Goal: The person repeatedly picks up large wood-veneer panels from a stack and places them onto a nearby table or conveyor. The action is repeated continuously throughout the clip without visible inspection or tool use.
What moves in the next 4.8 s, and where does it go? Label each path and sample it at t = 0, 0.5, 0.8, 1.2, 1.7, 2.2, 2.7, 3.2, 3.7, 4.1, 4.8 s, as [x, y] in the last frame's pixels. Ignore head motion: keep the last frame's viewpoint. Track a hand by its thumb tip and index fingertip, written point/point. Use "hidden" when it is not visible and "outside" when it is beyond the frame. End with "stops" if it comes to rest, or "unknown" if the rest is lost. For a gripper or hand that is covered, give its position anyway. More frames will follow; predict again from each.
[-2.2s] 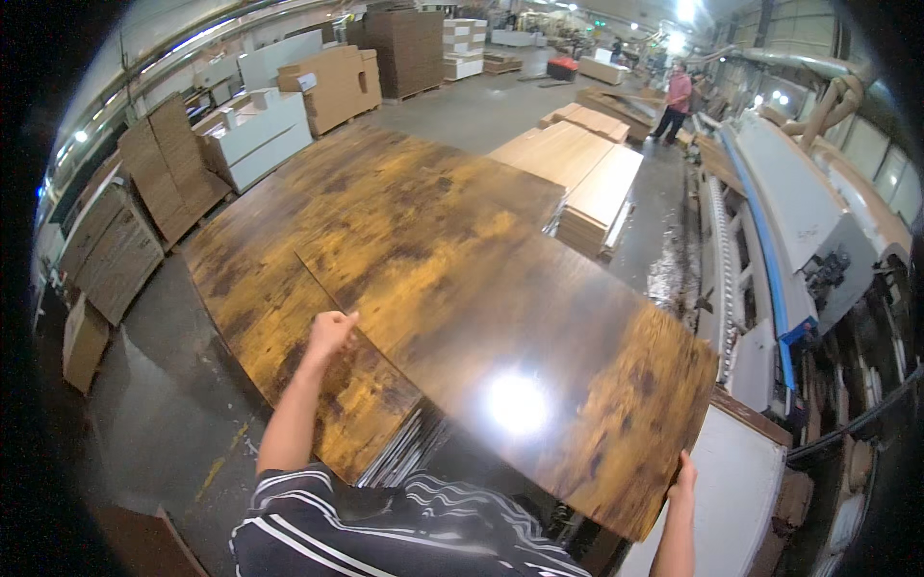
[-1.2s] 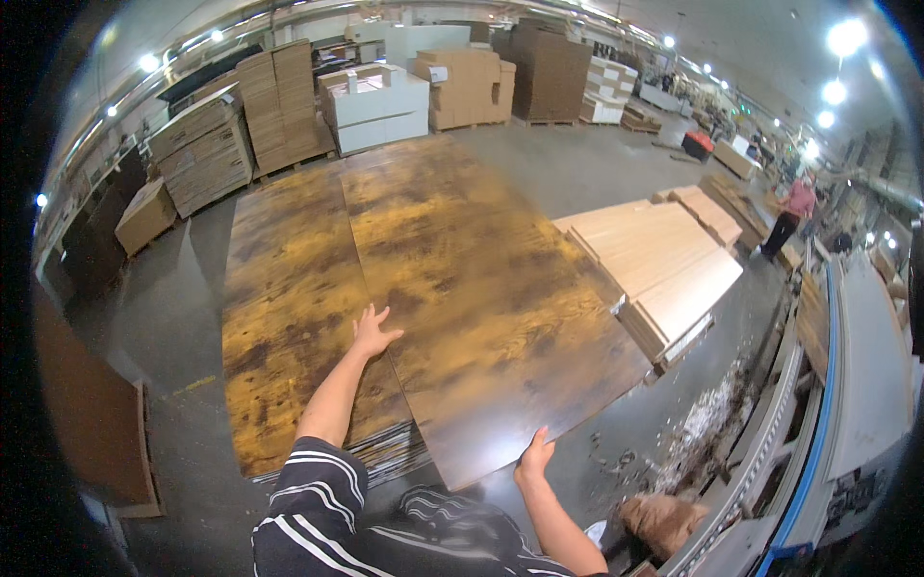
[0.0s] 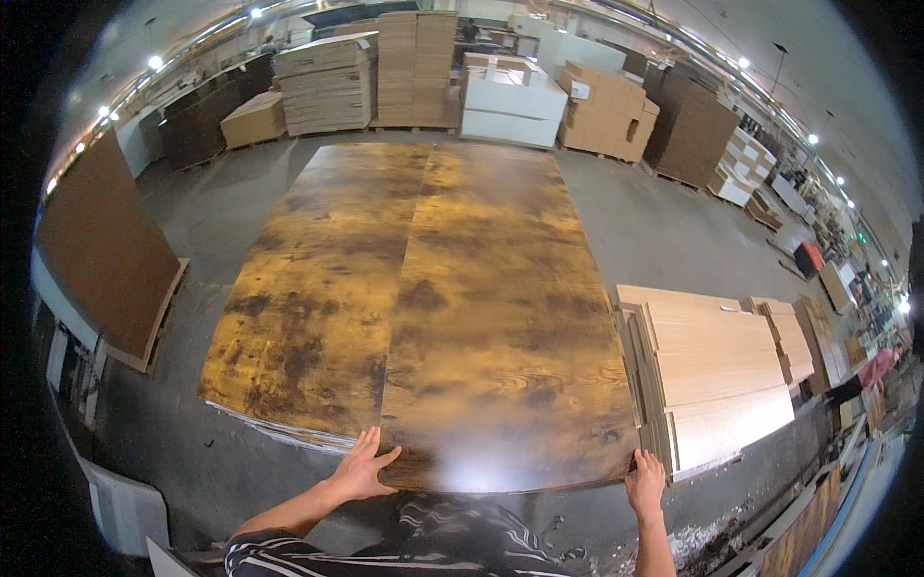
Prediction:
rustic brown wood-veneer panel: [498, 310] [504, 299] [499, 297] [496, 296] [500, 296] [512, 298] [554, 298] stops
rustic brown wood-veneer panel: [819, 541] [819, 541] [819, 541] [819, 541] [819, 541] [819, 541] [819, 541] [819, 541] [819, 541] [819, 541] outside
left hand: [397, 490]/[401, 448] [412, 470]/[416, 433] [403, 460]/[410, 425] [394, 450]/[405, 416] [399, 450]/[406, 414] [402, 446]/[412, 422] [424, 533]/[449, 530] outside outside outside outside
right hand: [627, 479]/[641, 451] [634, 448]/[644, 417] [629, 444]/[641, 412] [626, 440]/[638, 408] [631, 433]/[641, 403] [628, 452]/[655, 430] outside outside outside outside outside

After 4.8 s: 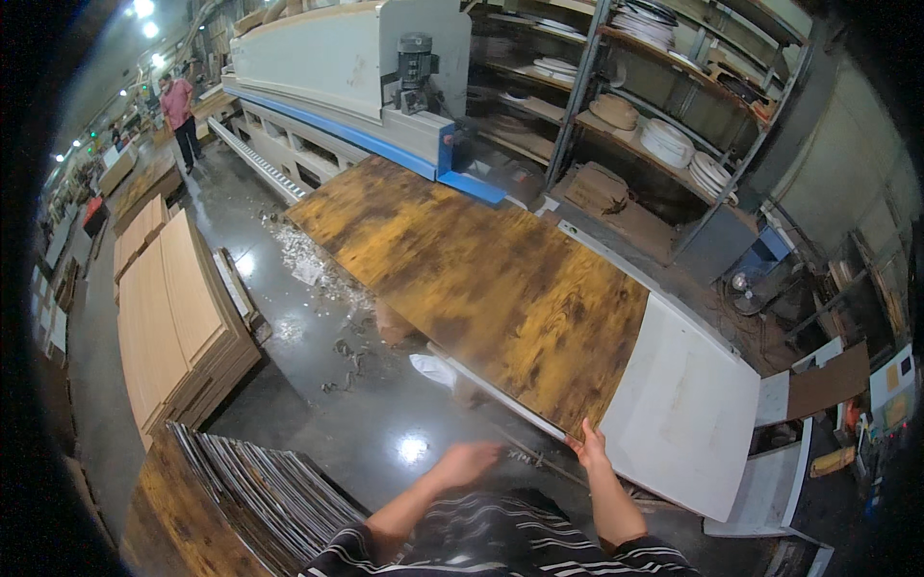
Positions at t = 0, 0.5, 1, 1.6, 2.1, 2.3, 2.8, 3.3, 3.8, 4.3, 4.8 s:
rustic brown wood-veneer panel: [469, 281] [518, 310] [565, 362] [587, 436] [603, 464] [597, 468] [435, 515] outside [210, 573] outside [176, 565]
left hand: [494, 459]/[499, 448] [519, 484]/[521, 472] [546, 496]/[545, 485] [461, 435]/[453, 443] [496, 482]/[487, 478] [512, 503]/[497, 519] outside/[359, 570] outside outside [366, 553]/[342, 576] [368, 563]/outside
right hand: [586, 417]/[585, 421] [621, 436]/[614, 438] [633, 473]/[629, 471] [656, 573]/[647, 575] [704, 534]/[693, 546] [708, 523]/[698, 534] [668, 427]/[659, 440] [474, 335]/[479, 345] [287, 437]/[299, 416] [236, 424]/[213, 422] [223, 409]/[193, 410]

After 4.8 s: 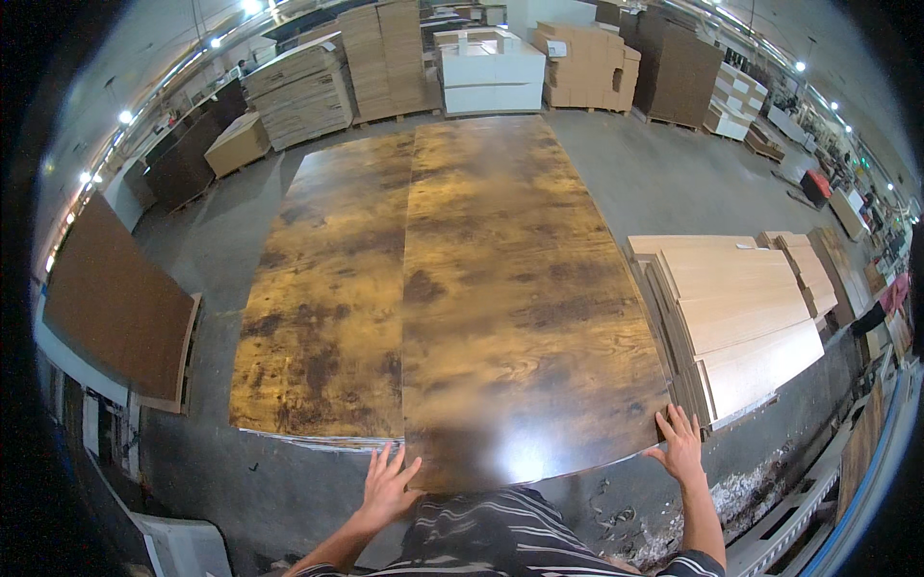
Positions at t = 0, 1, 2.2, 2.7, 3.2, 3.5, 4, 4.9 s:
rustic brown wood-veneer panel: [520, 296] [513, 256] [515, 287] stops
left hand: [421, 494]/[419, 461] [429, 435]/[430, 405] [430, 444]/[446, 420] outside unknown
right hand: [644, 453]/[662, 412] [644, 395]/[662, 355] [470, 565]/[471, 573] [413, 576]/outside outside outside outside outside

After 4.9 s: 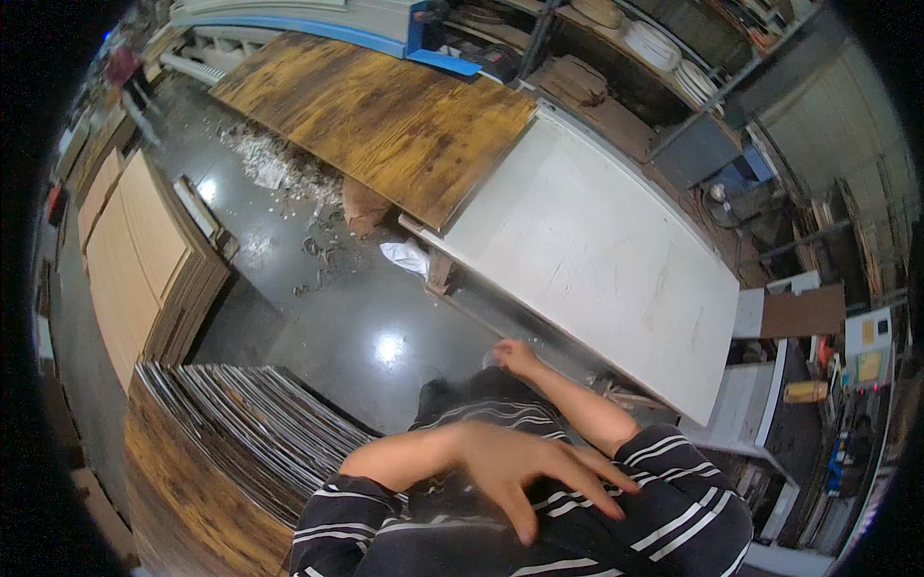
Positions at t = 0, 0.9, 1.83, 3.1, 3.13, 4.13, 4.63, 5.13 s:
rustic brown wood-veneer panel: [378, 118] [511, 156] [648, 263] [691, 378] [693, 381] [633, 541] [390, 557] [257, 503]
left hand: [511, 545]/[612, 512] [390, 436]/[388, 433] [446, 455]/[442, 450] [458, 348]/[456, 350] [460, 350]/[456, 353] [438, 495]/[423, 482] outside outside
right hand: [493, 352]/[493, 349] [527, 267]/[522, 270] [596, 321]/[589, 321] [665, 458]/[663, 463] [670, 452]/[668, 458] [677, 335]/[675, 335] [562, 211]/[555, 215] [370, 270]/[368, 285]

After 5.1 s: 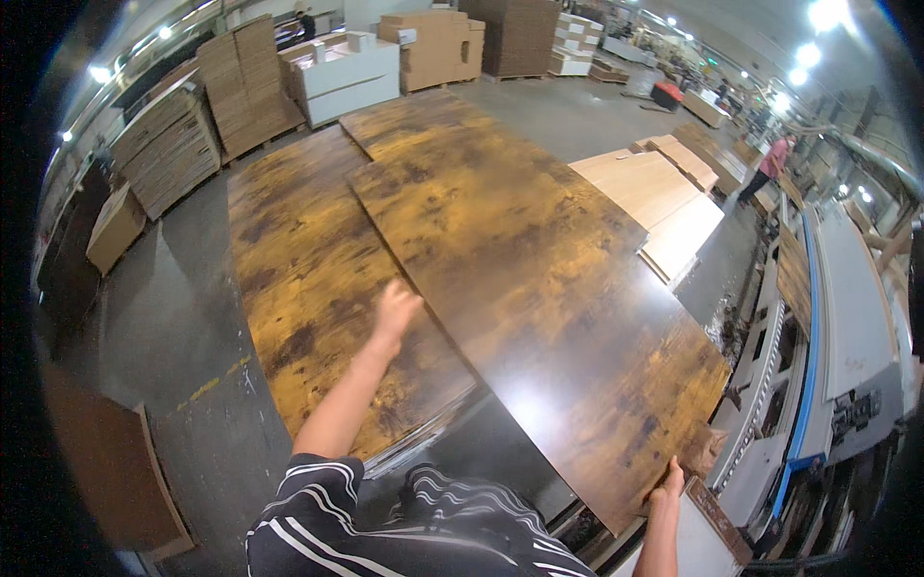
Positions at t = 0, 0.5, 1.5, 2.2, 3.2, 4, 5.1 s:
rustic brown wood-veneer panel: [527, 296] [513, 242] [521, 234] [505, 204] [500, 201] [539, 147] [539, 147]
left hand: [425, 298]/[401, 281] [473, 331]/[439, 303] [516, 438]/[501, 402] [522, 377]/[507, 343] [514, 361]/[502, 327] [509, 350]/[504, 317] [599, 339]/[607, 347]
right hand: [675, 455]/[660, 452] [593, 388]/[585, 384] [661, 321]/[656, 291] [642, 271]/[636, 238] [633, 260]/[631, 233] [631, 276]/[641, 248] [603, 518]/[585, 518]

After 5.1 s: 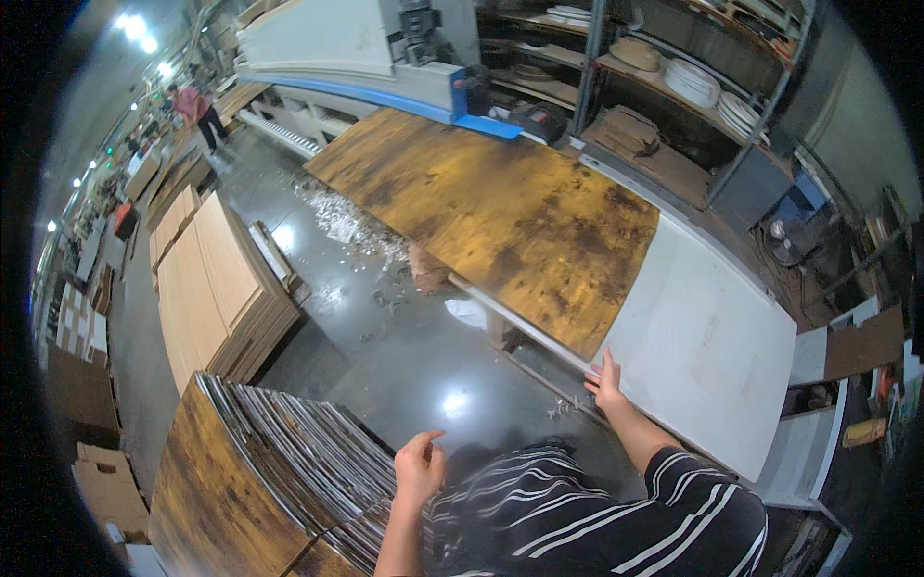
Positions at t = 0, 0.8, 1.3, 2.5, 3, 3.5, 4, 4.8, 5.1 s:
rustic brown wood-veneer panel: [488, 216] [567, 270] [591, 300] [619, 389] [517, 462] [533, 519] [479, 502] [375, 517] [373, 513]
left hand: [434, 449]/[440, 436] [550, 445]/[558, 431] [584, 415]/[583, 398] [465, 396]/[456, 393] [391, 514]/[380, 505] outside outside [586, 425]/[558, 468] [587, 431]/[567, 460]
right hand: [605, 350]/[601, 361] [628, 383]/[629, 385] [647, 435]/[643, 435] [724, 489]/[720, 491] [731, 410]/[728, 410] [700, 266]/[689, 277] [608, 274]/[598, 282] [421, 290]/[386, 297] [394, 282]/[362, 299]

